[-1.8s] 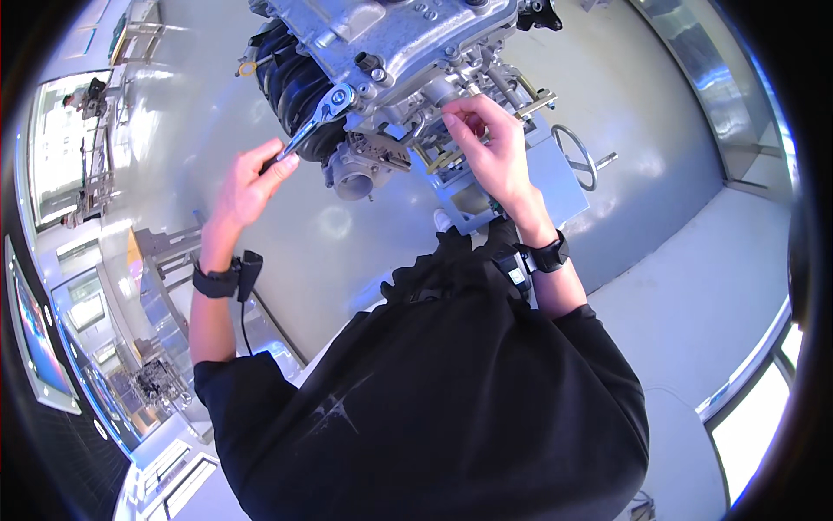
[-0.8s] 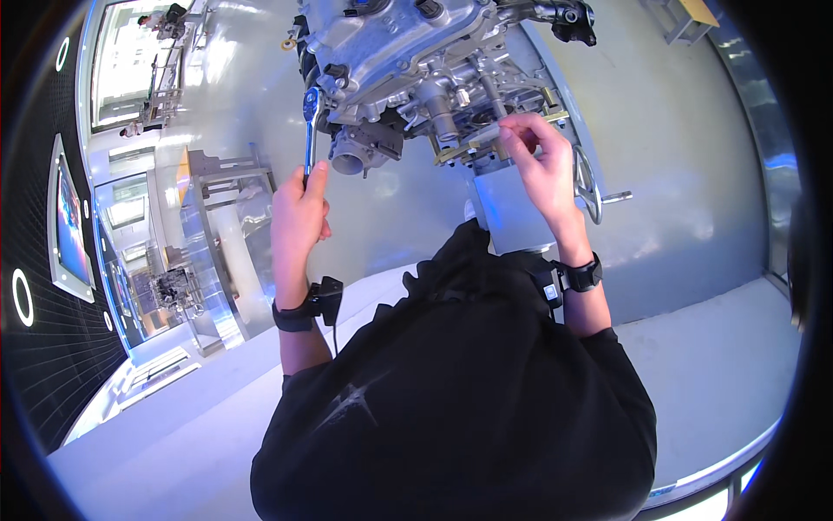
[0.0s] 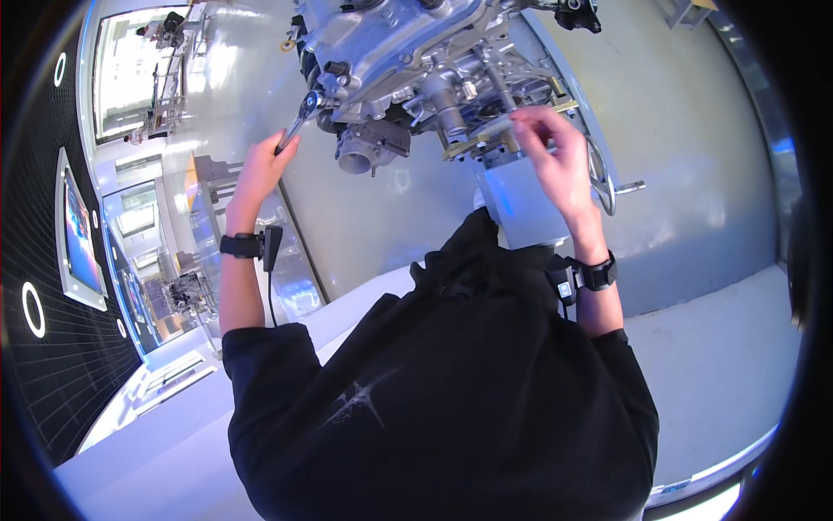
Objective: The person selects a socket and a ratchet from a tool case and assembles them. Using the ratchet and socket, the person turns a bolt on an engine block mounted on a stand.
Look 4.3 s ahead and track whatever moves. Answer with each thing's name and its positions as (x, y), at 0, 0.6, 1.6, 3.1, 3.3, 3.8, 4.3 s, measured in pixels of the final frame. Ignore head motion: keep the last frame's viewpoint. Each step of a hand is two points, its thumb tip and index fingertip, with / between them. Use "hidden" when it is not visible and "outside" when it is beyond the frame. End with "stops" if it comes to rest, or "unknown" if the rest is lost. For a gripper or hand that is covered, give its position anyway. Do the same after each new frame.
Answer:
chrome ratchet wrench with black grip and socket: (295, 126) (317, 90) (327, 138) (310, 104) (325, 131) (307, 114) (353, 151)
left hand: (297, 139)/(284, 150) (304, 95)/(294, 88) (325, 162)/(325, 168) (308, 118)/(292, 122) (326, 159)/(311, 167) (303, 127)/(290, 131) (356, 194)/(358, 197)
right hand: (515, 128)/(513, 115) (346, 118)/(347, 86) (356, 100)/(353, 82) (349, 105)/(361, 84) (352, 103)/(364, 86) (352, 105)/(355, 83) (363, 102)/(363, 84)

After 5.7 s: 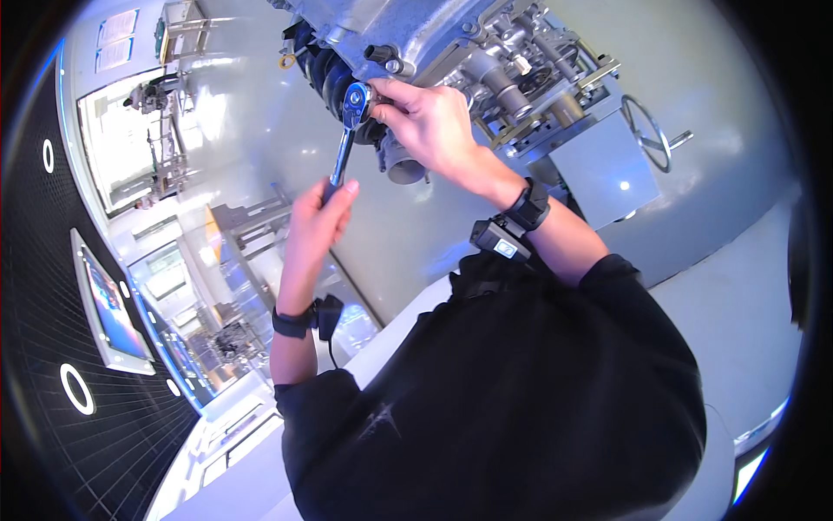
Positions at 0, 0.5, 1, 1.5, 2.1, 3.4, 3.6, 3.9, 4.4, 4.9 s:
chrome ratchet wrench with black grip and socket: (342, 156) (346, 168) (354, 175) (321, 144) (337, 168) (336, 174) (377, 177) (321, 173) (364, 183) (328, 163)
left hand: (350, 183)/(346, 201) (367, 199)/(368, 215) (384, 203)/(383, 228) (324, 173)/(315, 187) (356, 192)/(345, 210) (369, 202)/(358, 221) (425, 223)/(423, 237) (346, 191)/(335, 209) (408, 216)/(403, 236) (340, 188)/(332, 198)
right hand: (375, 108)/(370, 92) (365, 120)/(359, 93) (361, 116)/(354, 93) (361, 120)/(356, 94) (363, 120)/(357, 97) (364, 121)/(359, 96) (365, 120)/(358, 98) (363, 123)/(355, 101) stops

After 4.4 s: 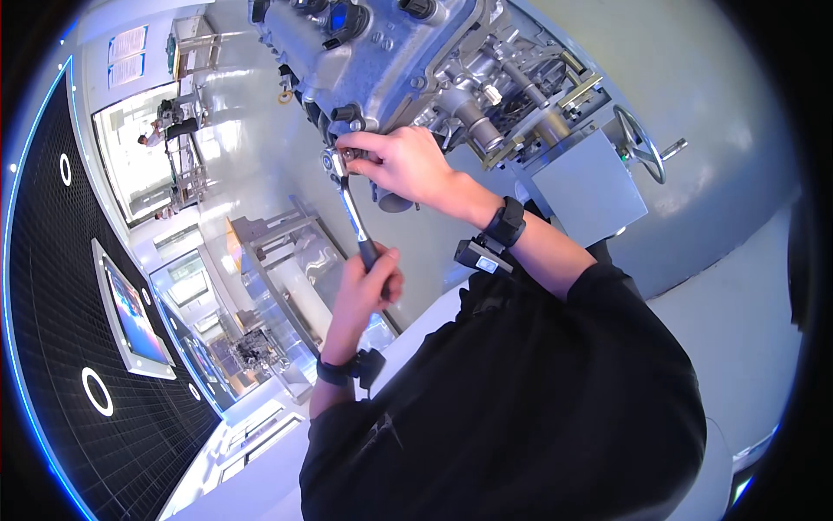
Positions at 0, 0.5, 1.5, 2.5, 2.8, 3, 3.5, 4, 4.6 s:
chrome ratchet wrench with black grip and socket: (354, 218) (325, 198) (374, 213) (600, 213) (606, 206) (605, 202) (603, 205) (612, 206) (672, 275)
small steel bolt: hidden hidden hidden (365, 143) (361, 138) (362, 135) (358, 142) (360, 139) (364, 123)
left hand: (395, 244)/(392, 262) (339, 217)/(333, 225) (412, 282)/(425, 265) (371, 147)/(358, 141) (363, 145)/(356, 146) (365, 144)/(357, 151) (366, 149)/(352, 155) (363, 145)/(355, 148) (372, 136)/(359, 128)
right hand: (355, 164)/(348, 144) (353, 165)/(347, 147) (360, 160)/(357, 147) (617, 153)/(615, 157) (622, 147)/(621, 152) (620, 145)/(620, 150) (617, 150)/(616, 154) (621, 148)/(622, 152) (703, 229)/(700, 235)

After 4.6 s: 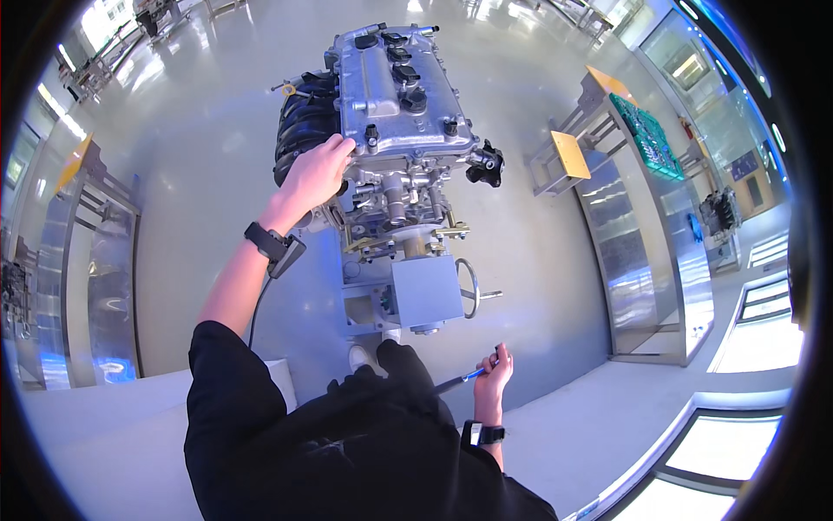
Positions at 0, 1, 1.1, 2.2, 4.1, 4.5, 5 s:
chrome ratchet wrench with black grip and socket: (471, 375) (525, 323) (524, 324) (485, 256) (483, 277) stops
small steel bolt: (354, 148) (332, 159) (334, 156) (352, 150) stops
left hand: (348, 159)/(348, 148) (329, 162)/(331, 153) (330, 161)/(331, 153) (343, 160)/(339, 156) (346, 158)/(333, 157) stops
right hand: (504, 343)/(500, 348) (547, 287)/(544, 293) (546, 287)/(542, 292) (476, 234)/(479, 234) (474, 255)/(477, 253) stops

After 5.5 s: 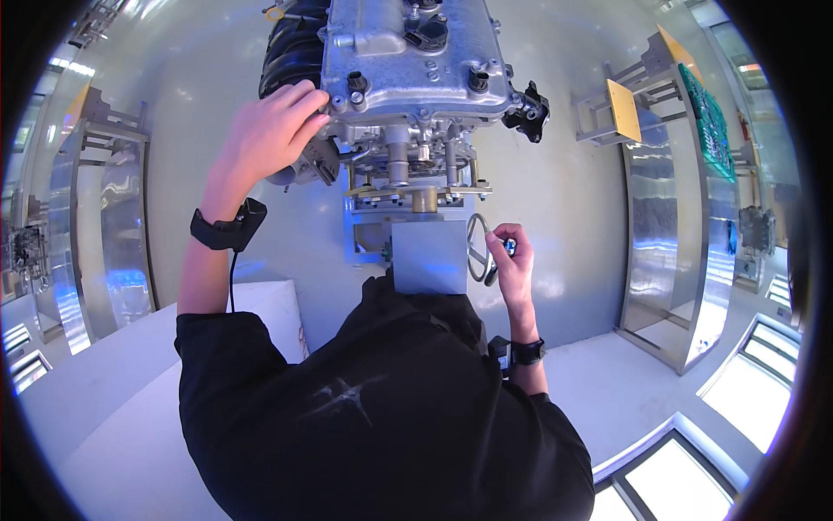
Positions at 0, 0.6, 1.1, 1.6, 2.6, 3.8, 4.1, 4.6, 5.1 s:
chrome ratchet wrench with black grip and socket: (497, 264) (495, 266) (493, 265) (494, 266) (522, 283) (618, 300) (632, 296) (668, 255) (672, 251)
left hand: (327, 112)/(313, 108) (329, 113)/(317, 105) (330, 109)/(307, 110) (349, 124)/(358, 141) (414, 111)/(410, 104) (301, 90)/(279, 94) (338, 99)/(316, 105) (342, 132)/(325, 128) (340, 121)/(321, 138)
right hand: (489, 236)/(493, 234) (488, 237)/(491, 236) (485, 236)/(489, 235) (486, 237)/(489, 235) (515, 256)/(519, 254) (632, 278)/(629, 279) (653, 272)/(651, 276) (687, 234)/(684, 242) (687, 229)/(686, 237)

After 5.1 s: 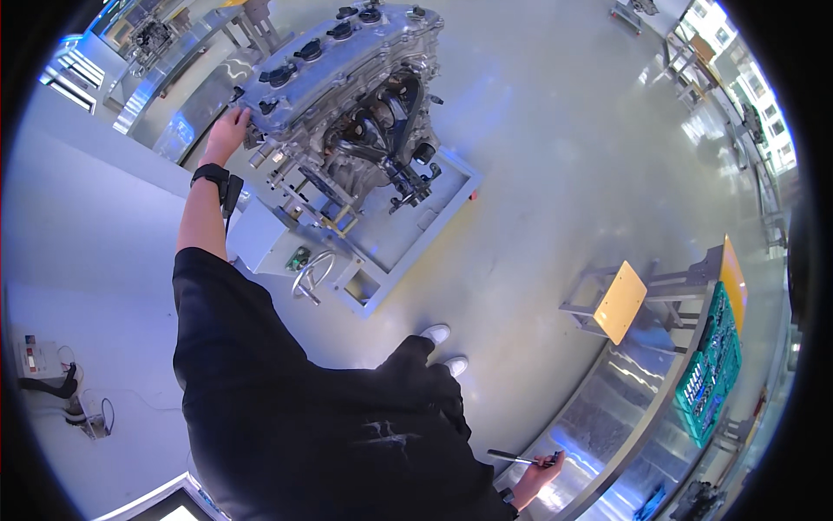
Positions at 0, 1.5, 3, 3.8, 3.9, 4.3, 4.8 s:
chrome ratchet wrench with black grip and socket: (525, 460) (531, 444) (549, 242) (430, 149) (422, 146) (441, 164) (445, 161)
left hand: (249, 110)/(243, 115) (250, 112)/(247, 110) (229, 132)/(223, 136) (248, 119)/(239, 124) (250, 119)/(241, 122) (253, 118)/(247, 120) (248, 121)/(241, 125)
right hand: (566, 453)/(556, 460) (575, 434)/(566, 439) (564, 200)/(557, 203) (406, 125)/(408, 127) (401, 121)/(402, 124) (434, 126)/(433, 130) (442, 119)/(441, 124)

